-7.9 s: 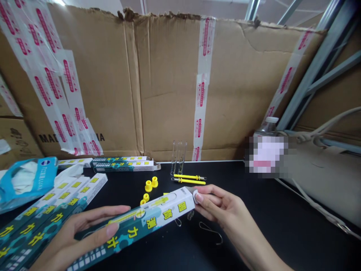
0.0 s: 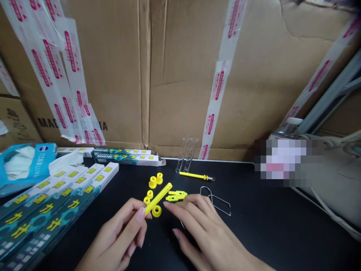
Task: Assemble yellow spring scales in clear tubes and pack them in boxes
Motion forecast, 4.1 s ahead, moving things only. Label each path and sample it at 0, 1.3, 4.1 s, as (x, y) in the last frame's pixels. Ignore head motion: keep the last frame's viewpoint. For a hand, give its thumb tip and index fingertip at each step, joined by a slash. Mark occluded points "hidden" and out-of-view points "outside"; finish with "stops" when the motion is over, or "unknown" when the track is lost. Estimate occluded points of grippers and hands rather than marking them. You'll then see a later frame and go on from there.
yellow rod with spring: (153, 202) (158, 229) (162, 249)
yellow ring cap: (157, 212) (185, 215) (176, 246)
left hand: (155, 207)/(145, 223) (161, 229)/(152, 249) unknown
right hand: (178, 228)/(164, 206) (188, 221)/(178, 210) (175, 258)/(170, 252)

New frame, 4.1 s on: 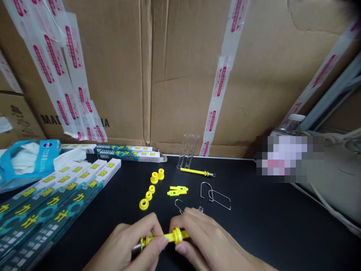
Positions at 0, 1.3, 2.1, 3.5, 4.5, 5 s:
yellow rod with spring: (164, 239) (161, 213) (154, 230) (147, 249) (159, 251) (154, 245)
yellow ring cap: (177, 236) (154, 216) hidden hidden hidden hidden
metal wire hook: hidden (219, 231) (210, 241) (170, 228) (173, 232) (177, 231)
right hand: (176, 247)/(172, 242) (214, 232)/(214, 217) (230, 242)/(224, 246) (170, 258)/(173, 220) (175, 251)/(166, 207) (175, 243)/(171, 225)

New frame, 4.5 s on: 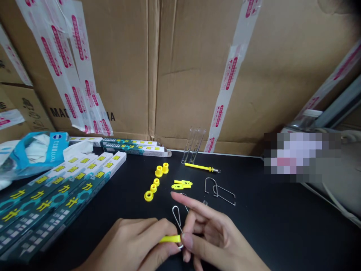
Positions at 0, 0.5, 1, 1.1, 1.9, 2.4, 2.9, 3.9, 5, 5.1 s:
yellow rod with spring: (164, 239) (159, 233) (153, 235) (156, 236) (168, 242) (159, 237) (157, 237) (166, 240) (164, 238) (156, 243)
metal wire hook: (178, 222) (182, 221) (182, 224) (182, 225) (185, 223) (185, 224) (185, 227) (185, 227) (182, 232) (183, 232)
left hand: (176, 240)/(172, 255) (171, 233)/(169, 251) (172, 235)/(168, 245) (174, 235)/(168, 250) (174, 240)/(176, 242) (169, 239)/(172, 245) (169, 238)/(172, 240) (178, 239)/(160, 261) (168, 234)/(179, 242) (169, 234)/(178, 245)
right hand: (180, 240)/(171, 199) (180, 232)/(176, 216) (179, 242)/(181, 220) (180, 242)/(181, 221) (180, 243)/(177, 211) (178, 241)/(173, 211) (177, 242)/(174, 217) (178, 242)/(183, 221) (191, 239)/(183, 252) (190, 241)/(182, 248)

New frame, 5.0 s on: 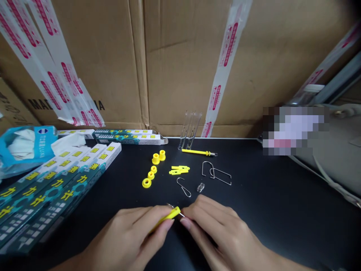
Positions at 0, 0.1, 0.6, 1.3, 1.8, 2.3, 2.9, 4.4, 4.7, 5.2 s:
yellow rod with spring: (162, 221) (155, 225) (154, 225) (171, 221) (160, 237) (161, 233) (151, 249) (156, 240) (170, 219) (173, 221)
metal wire hook: (180, 214) (181, 214) (180, 213) (178, 214) (177, 214) (176, 213) (175, 215) (173, 217) (172, 220) (176, 221)
left hand: (166, 217)/(177, 223) (167, 217)/(176, 225) (166, 215)/(157, 238) (178, 225)/(173, 251) (174, 226)/(174, 246) (174, 226)/(175, 244) (180, 218)/(164, 246) (172, 221)/(160, 259) (166, 230)/(143, 269) (171, 247)/(173, 231)
right hand: (188, 220)/(182, 231) (188, 221)/(181, 228) (186, 214)/(180, 210) (187, 220)/(194, 240) (188, 218)/(182, 223) (181, 213)/(182, 223) (176, 216)/(180, 229) (186, 219)/(181, 223) (188, 226)/(182, 225) (184, 227)/(195, 248)

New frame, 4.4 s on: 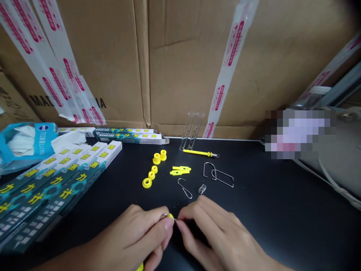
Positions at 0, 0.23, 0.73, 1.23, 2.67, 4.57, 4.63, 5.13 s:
yellow rod with spring: (155, 242) (170, 221) (173, 222) (172, 224) hidden (170, 237) (170, 238) (171, 247)
left hand: (172, 223)/(160, 262) (166, 232)/outside (171, 250)/(173, 234) (178, 220)/(170, 253) unknown
right hand: (187, 221)/(182, 226) (189, 229)/(183, 227) (185, 229)/(196, 252) (182, 231)/(195, 255) (184, 241)/(192, 264) unknown

